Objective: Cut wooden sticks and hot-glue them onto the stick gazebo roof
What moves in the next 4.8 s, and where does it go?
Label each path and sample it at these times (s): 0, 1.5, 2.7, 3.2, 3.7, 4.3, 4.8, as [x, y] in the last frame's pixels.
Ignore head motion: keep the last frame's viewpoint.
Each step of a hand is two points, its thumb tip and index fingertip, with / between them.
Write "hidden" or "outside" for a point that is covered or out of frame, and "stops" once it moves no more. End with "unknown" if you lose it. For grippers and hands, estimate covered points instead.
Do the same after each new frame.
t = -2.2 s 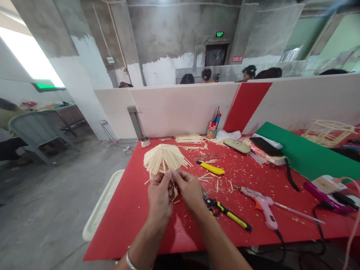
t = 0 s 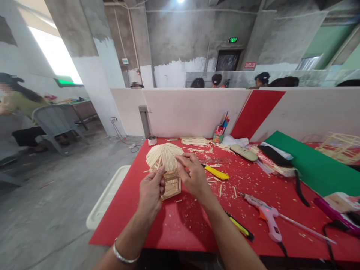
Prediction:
yellow and black snips: [237, 224] [218, 212] hidden [204, 215] [205, 217] [214, 213] [231, 229]
short wooden stick: [160, 163] [188, 186] [192, 198] [194, 200] [192, 198] [163, 172] [160, 164]
left hand: [167, 166]/[164, 174] [191, 196]/[188, 201] [195, 202]/[194, 204] [196, 205]/[197, 207] [193, 203]/[192, 213] [166, 176]/[166, 184] [163, 169]/[164, 178]
right hand: [180, 164]/[174, 156] [217, 241]/[230, 212] unknown

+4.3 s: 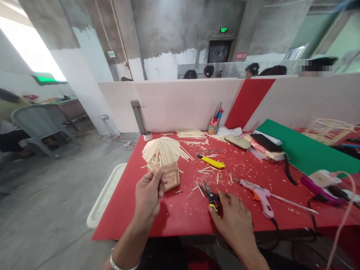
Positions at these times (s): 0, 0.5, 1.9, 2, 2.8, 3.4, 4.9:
pink hot glue gun: [260, 194] [260, 194] [260, 194] [260, 194] [260, 194] [260, 194] [196, 134]
short wooden stick: [160, 164] [156, 158] [159, 159] [160, 159] [159, 159] [160, 159] [158, 164]
left hand: [163, 168]/[164, 176] [160, 162]/[161, 170] [163, 164]/[162, 165] [163, 163]/[162, 165] [161, 161]/[158, 163] [161, 160]/[160, 164] [160, 167]/[160, 170]
right hand: [215, 205]/[218, 191] [168, 165]/[163, 160] [161, 153]/[165, 157] [161, 153]/[164, 157] [160, 152]/[164, 156] [160, 153]/[164, 157] [192, 150]/[201, 144]

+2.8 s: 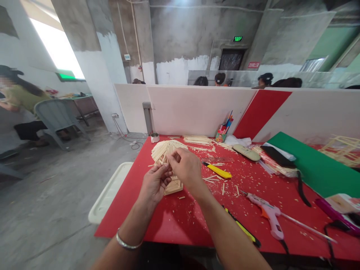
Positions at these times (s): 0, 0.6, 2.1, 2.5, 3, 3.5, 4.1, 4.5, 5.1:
pink hot glue gun: [269, 210] [269, 210] [208, 141] [194, 146] [195, 147] [196, 146] [196, 146] [197, 146] [190, 153]
left hand: [170, 164]/[166, 166] [170, 163]/[168, 166] [168, 170]/[167, 172] [164, 176]/[165, 175] [164, 176]/[167, 175] [165, 176]/[167, 175] [165, 176]/[167, 175] [167, 174]/[168, 177] [168, 169]/[169, 174]
right hand: [169, 155]/[173, 159] [169, 156]/[173, 160] [203, 156]/[212, 151] [199, 156]/[202, 145] [201, 157]/[202, 146] [202, 155]/[204, 146] [202, 156]/[203, 147] [201, 156]/[203, 148] [197, 162]/[196, 153]

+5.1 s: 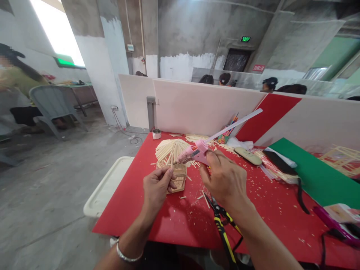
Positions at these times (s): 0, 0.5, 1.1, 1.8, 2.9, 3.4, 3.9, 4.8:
pink hot glue gun: [199, 153] [201, 152] [200, 144] [199, 145] [199, 145] [200, 145] [201, 151] [202, 156]
right hand: [205, 163]/[205, 153] [204, 162]/[207, 152] [201, 156]/[206, 147] [200, 156]/[205, 148] [198, 156]/[205, 146] [198, 156]/[206, 148] [197, 160]/[206, 155] [200, 166]/[207, 159]

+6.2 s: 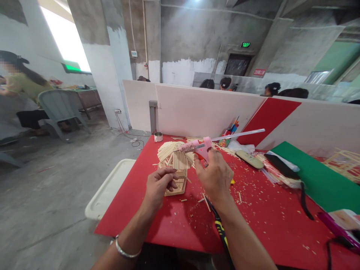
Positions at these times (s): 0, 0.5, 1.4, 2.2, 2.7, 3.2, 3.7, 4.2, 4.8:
pink hot glue gun: [202, 148] [202, 148] [262, 212] [268, 217] stops
short wooden stick: hidden hidden hidden hidden hidden [209, 181] [201, 201] [183, 184] [178, 166]
left hand: [174, 175]/[176, 172] [174, 175]/[175, 173] [211, 198]/[206, 215] [195, 207]/[194, 216] [166, 186]/[164, 190] [178, 205]/[179, 201] [200, 208]/[202, 206] [180, 192]/[179, 198] [180, 173]/[181, 180]
right hand: [199, 156]/[206, 150] [200, 158]/[207, 152] [266, 223]/[267, 219] [212, 180]/[214, 175] [211, 182]/[213, 177] [208, 182]/[210, 177] [199, 207]/[199, 215] [198, 197]/[196, 192] [185, 170]/[182, 169]

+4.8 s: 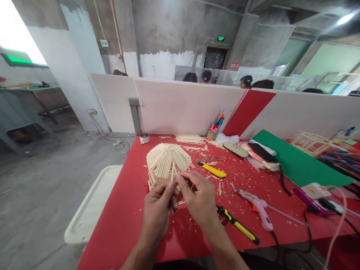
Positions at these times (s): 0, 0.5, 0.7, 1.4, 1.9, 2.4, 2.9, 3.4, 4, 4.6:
yellow and black snips: [227, 216] [227, 216] [227, 216] [227, 216] [227, 216] [227, 216] [222, 220] [219, 225] [222, 229] [230, 233]
short wooden stick: [172, 175] [171, 172] [171, 172] [170, 174] [175, 183] [206, 213] [201, 212] [207, 212] [208, 217] [205, 216]
left hand: [176, 183]/[177, 189] [174, 178]/[175, 187] [174, 180]/[174, 186] [173, 180]/[172, 184] [177, 195]/[179, 197] [213, 223]/[212, 223] [205, 211]/[205, 212] [212, 211]/[211, 218] [214, 217]/[212, 229] [209, 211]/[206, 212]
right hand: [180, 177]/[176, 177] [178, 175]/[172, 164] [177, 176]/[172, 164] [176, 176]/[172, 164] [192, 191]/[188, 179] [214, 211]/[207, 216] [239, 249]/[231, 211] [240, 256]/[225, 215] [230, 249]/[223, 223] [232, 246]/[228, 221]

